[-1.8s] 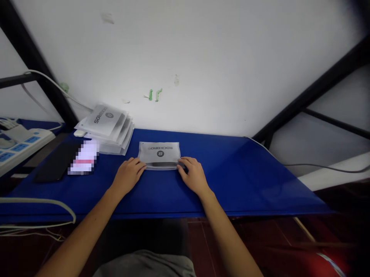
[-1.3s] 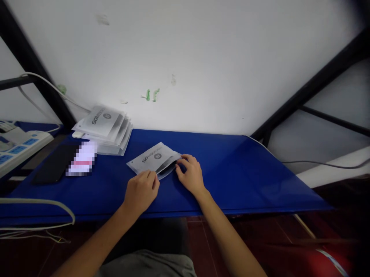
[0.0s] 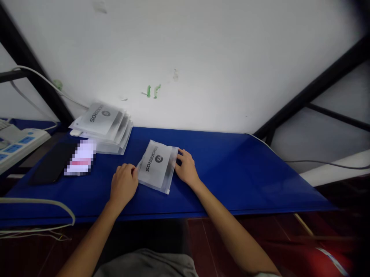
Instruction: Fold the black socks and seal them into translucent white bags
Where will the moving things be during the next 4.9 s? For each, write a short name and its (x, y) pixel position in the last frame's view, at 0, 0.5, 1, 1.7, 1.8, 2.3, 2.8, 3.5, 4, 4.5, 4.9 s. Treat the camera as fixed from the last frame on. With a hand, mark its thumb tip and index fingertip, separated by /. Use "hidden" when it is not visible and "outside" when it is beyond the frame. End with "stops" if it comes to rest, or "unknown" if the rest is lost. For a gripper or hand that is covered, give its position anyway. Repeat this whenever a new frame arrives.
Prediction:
translucent white zip bag with logo: (157, 165) (142, 176) (133, 173) (119, 183) (111, 186) (86, 185) stops
black sock-like fabric garment: (161, 167) (168, 172) (171, 173) (169, 173) (169, 173) (169, 173) (169, 172) (169, 169) (177, 180) (165, 181) (161, 182)
left hand: (135, 169)/(136, 171) (117, 179)/(119, 183) (148, 175)/(145, 161) (141, 184)/(141, 173) (134, 185)/(134, 174) (109, 187)/(111, 175) (152, 192)/(152, 181) (140, 159)/(145, 157) (162, 177)/(162, 171) (145, 182)/(152, 179) (143, 185)/(147, 186)
right hand: (172, 161)/(169, 157) (179, 162)/(176, 161) (178, 160)/(174, 156) (171, 164)/(170, 158) (171, 164)/(170, 157) (170, 163)/(170, 157) (170, 180)/(171, 179) (198, 141)/(200, 151) (187, 156)/(188, 159) (177, 176)/(178, 180) (179, 162)/(174, 161)

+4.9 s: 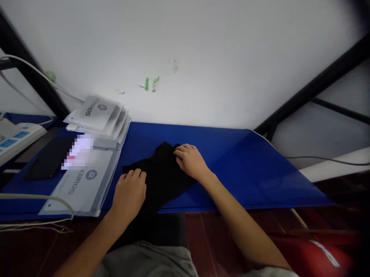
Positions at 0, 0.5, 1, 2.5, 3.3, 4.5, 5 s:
black sock-like fabric garment: (160, 177) (162, 177) (157, 173) (167, 170) (167, 171) (165, 166) (165, 166)
left hand: (142, 180)/(145, 181) (149, 153)/(148, 144) (147, 174)/(144, 163) (145, 182)/(145, 177) (141, 139)/(143, 139) (161, 161)/(147, 147) (157, 171)/(149, 155)
right hand: (178, 157)/(173, 157) (188, 143)/(186, 142) (191, 164)/(191, 166) (202, 152)/(202, 153) (210, 154)/(208, 150) (177, 160)/(179, 145) (180, 161)/(180, 148)

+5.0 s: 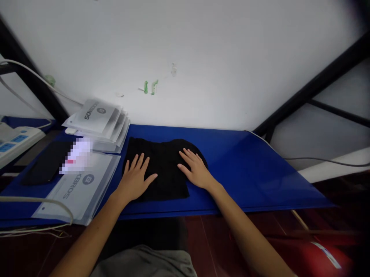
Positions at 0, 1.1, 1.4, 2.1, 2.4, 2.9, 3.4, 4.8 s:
right hand: (179, 164)/(178, 151) (181, 167)/(179, 155) (181, 165)/(179, 155) (180, 164)/(179, 155) (181, 164)/(179, 155) (183, 164)/(180, 156) (170, 201)/(170, 180) (189, 190)/(178, 187)

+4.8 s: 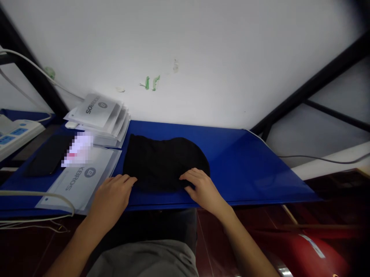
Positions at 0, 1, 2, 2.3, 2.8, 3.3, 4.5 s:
black sock-like fabric garment: (165, 164) (167, 158) (166, 157) (165, 160) (162, 169) (161, 163) (160, 163)
left hand: (128, 183)/(137, 180) (152, 178)/(153, 166) (137, 170)/(147, 164) (132, 176)/(141, 174) (130, 182)/(138, 184) (140, 156)/(141, 147) (133, 167)/(143, 157)
right hand: (189, 184)/(178, 181) (175, 178)/(170, 166) (189, 170)/(176, 164) (191, 176)/(177, 168) (198, 180)/(183, 178) (183, 150)/(180, 143) (180, 157)/(180, 147)

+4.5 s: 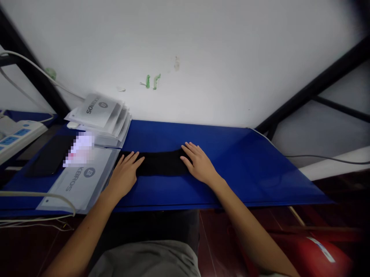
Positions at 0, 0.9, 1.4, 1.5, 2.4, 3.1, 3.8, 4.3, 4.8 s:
black sock-like fabric garment: (161, 163) (154, 163) (154, 163) (154, 163) (154, 165) (172, 166) (171, 165) (173, 166) (169, 166)
left hand: (133, 167)/(144, 157) (125, 169)/(124, 159) (124, 163)/(115, 164) (124, 162)/(115, 163) (121, 158)/(115, 148) (169, 166)/(172, 150) (164, 164)/(170, 154) (172, 163)/(171, 150) (167, 170)/(165, 154)
right hand: (181, 158)/(181, 147) (181, 161)/(182, 151) (181, 161)/(181, 151) (182, 161)/(182, 151) (183, 160)/(180, 154) (185, 160)/(181, 154) (185, 160)/(181, 154) (185, 161)/(181, 154) (180, 164)/(177, 156)

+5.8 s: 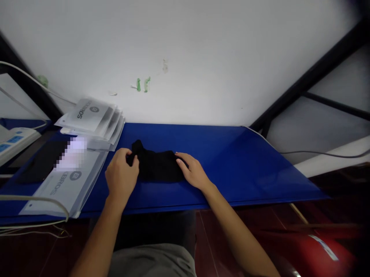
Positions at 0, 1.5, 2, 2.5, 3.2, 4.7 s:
black sock-like fabric garment: (157, 165) (172, 168) (168, 166) (168, 167) (164, 166) (164, 166)
left hand: (136, 156)/(135, 155) (161, 162)/(161, 153) (156, 161)/(159, 153) (141, 159)/(143, 151) (140, 166)/(143, 160) (140, 166)/(143, 161)
right hand: (178, 159)/(173, 154) (186, 165)/(186, 160) (177, 155)/(175, 152) (155, 162)/(158, 149) (157, 162)/(155, 149) (155, 161)/(160, 148)

